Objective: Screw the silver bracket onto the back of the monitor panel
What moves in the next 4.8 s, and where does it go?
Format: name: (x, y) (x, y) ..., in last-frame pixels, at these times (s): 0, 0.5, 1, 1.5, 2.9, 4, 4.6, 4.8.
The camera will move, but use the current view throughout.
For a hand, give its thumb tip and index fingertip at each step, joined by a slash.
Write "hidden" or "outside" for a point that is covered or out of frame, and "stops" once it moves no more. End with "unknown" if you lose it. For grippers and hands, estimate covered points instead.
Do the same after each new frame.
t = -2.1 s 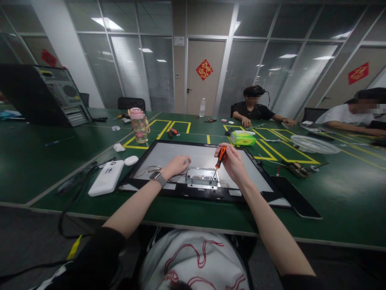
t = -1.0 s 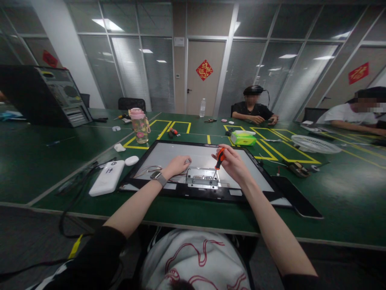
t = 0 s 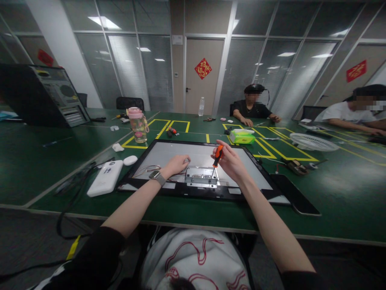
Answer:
right hand: (222, 147)/(217, 143) (215, 154)/(216, 148) (218, 152)/(219, 149) (222, 150)/(219, 150) (218, 151)/(215, 145) (215, 153)/(215, 147) (216, 153)/(218, 149) (220, 149)/(216, 144)

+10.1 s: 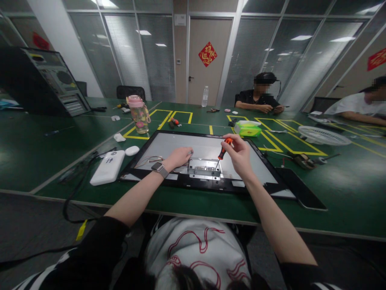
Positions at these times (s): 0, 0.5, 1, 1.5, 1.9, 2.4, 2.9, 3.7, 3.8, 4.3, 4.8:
right hand: (222, 143)/(223, 138) (223, 143)/(222, 137) (225, 142)/(222, 136) (230, 138)/(224, 134) (229, 139)/(224, 136) stops

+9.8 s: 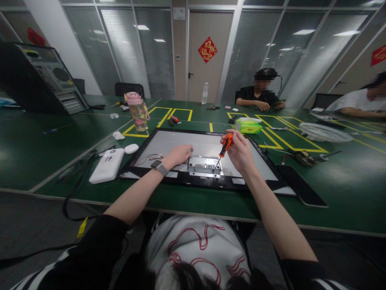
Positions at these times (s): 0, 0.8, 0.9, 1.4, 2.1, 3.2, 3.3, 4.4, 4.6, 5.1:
right hand: (233, 134)/(226, 133) (230, 136)/(226, 136) (231, 135)/(225, 134) (231, 135)/(223, 132) (224, 139)/(222, 131) (228, 137)/(222, 131) (228, 138)/(223, 130) (223, 138)/(223, 134) (231, 136)/(224, 132) (228, 136)/(226, 135)

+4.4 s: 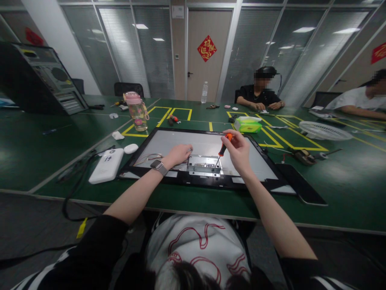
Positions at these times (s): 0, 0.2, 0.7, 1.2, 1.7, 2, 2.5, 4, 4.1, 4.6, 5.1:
right hand: (223, 137)/(223, 133) (230, 135)/(223, 131) (227, 135)/(225, 134) (228, 135)/(225, 132) (229, 135)/(226, 132) (229, 134)/(227, 133) (228, 135)/(227, 133) (227, 136)/(224, 132) stops

